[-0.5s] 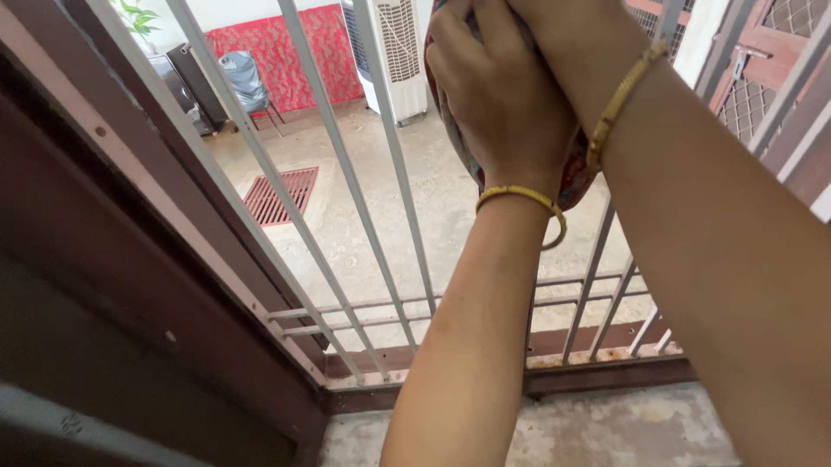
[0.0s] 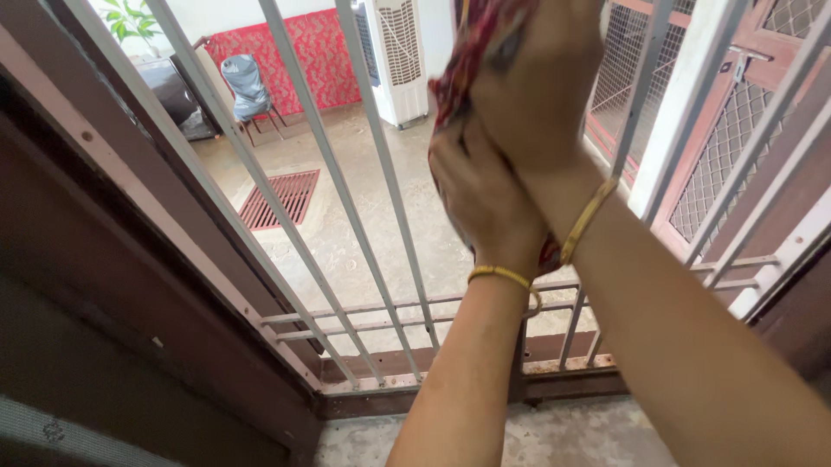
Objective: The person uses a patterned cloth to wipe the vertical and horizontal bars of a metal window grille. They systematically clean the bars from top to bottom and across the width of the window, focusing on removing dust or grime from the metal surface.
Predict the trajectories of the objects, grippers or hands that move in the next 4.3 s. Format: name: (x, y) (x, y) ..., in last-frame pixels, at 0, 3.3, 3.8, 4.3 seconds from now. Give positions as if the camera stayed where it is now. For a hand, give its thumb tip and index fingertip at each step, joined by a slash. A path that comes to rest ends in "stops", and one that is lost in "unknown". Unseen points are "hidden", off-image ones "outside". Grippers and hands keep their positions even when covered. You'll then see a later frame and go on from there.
left hand: (495, 133)/(471, 112) (533, 118)/(466, 72) (505, 16)/(480, 10) (490, 140)/(471, 133)

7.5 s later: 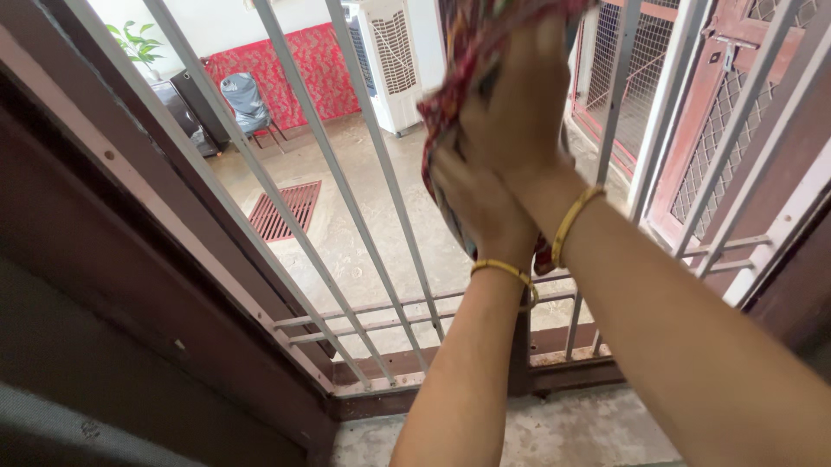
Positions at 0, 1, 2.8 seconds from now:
red patterned cloth: (493, 110) (487, 92) (503, 129)
left hand: (474, 139)/(460, 131) (510, 79)/(461, 48) (512, 148)/(476, 128)

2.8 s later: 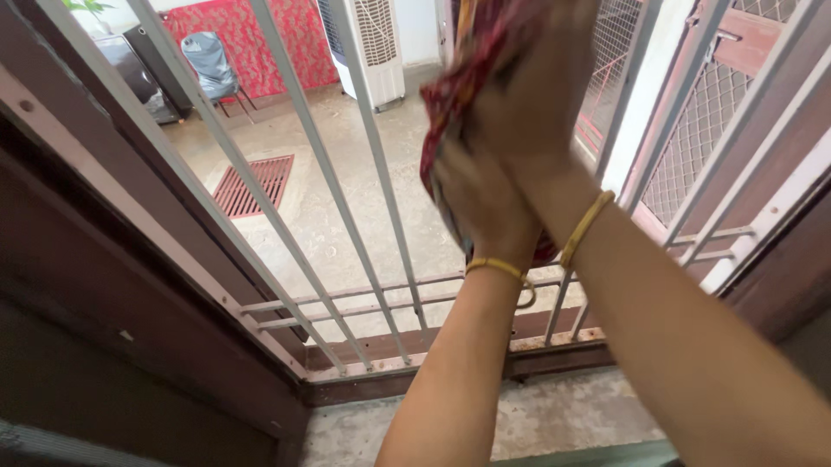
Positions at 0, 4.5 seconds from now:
red patterned cloth: (491, 110) (490, 90)
left hand: (499, 131)/(460, 108) (548, 89)/(460, 42)
right hand: (460, 74)/(513, 29) outside

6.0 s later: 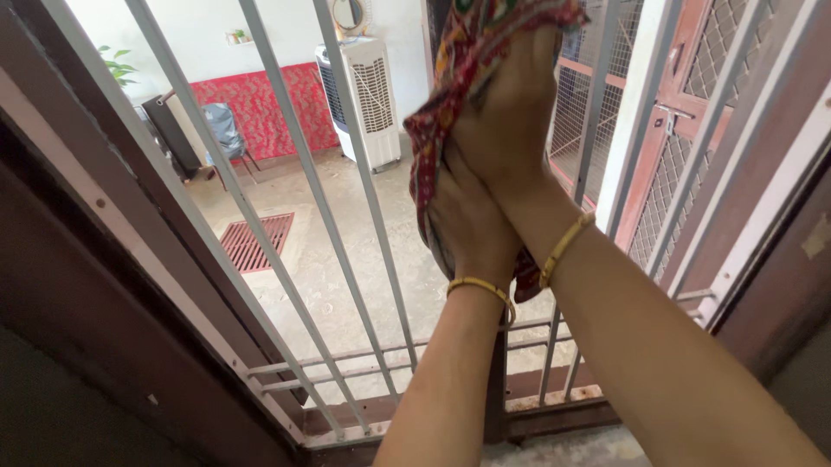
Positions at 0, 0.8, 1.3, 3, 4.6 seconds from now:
red patterned cloth: (480, 130) (457, 129) (452, 104) (459, 134) (468, 162)
left hand: (500, 155)/(445, 119) (491, 124)/(427, 77) (494, 75)/(413, 40) (515, 143)/(429, 105) (513, 164)/(441, 125)
right hand: (455, 66)/(486, 37) (406, 67)/(448, 6) unknown

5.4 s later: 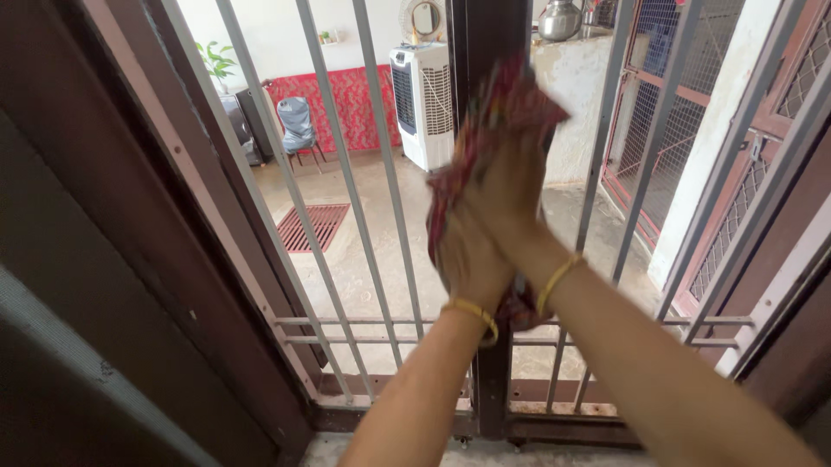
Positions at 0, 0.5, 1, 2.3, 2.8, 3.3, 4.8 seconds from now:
red patterned cloth: (496, 182) (506, 112) (468, 164) hidden (513, 133) (478, 169) (498, 122)
left hand: (522, 221)/(482, 185) (512, 31)/(483, 19) (517, 169)/(451, 129) unknown

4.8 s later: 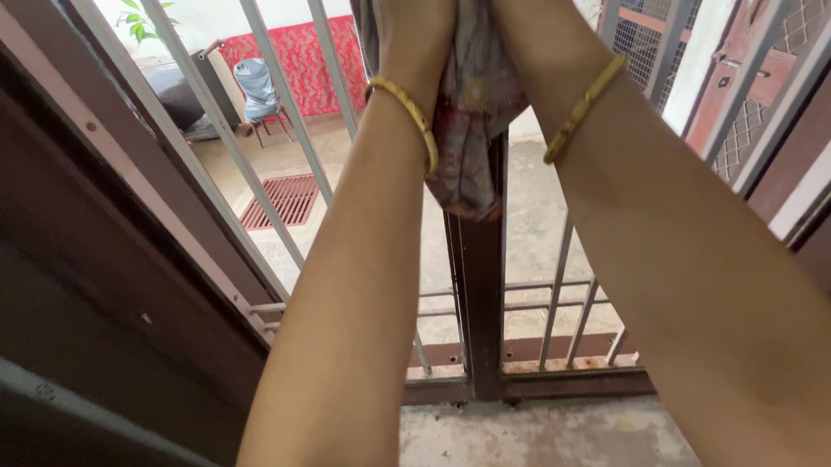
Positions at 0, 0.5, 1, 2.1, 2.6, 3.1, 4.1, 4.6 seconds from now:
red patterned cloth: (465, 84) (453, 101) (443, 117) (455, 125) (464, 37) (462, 66) (457, 116) hidden

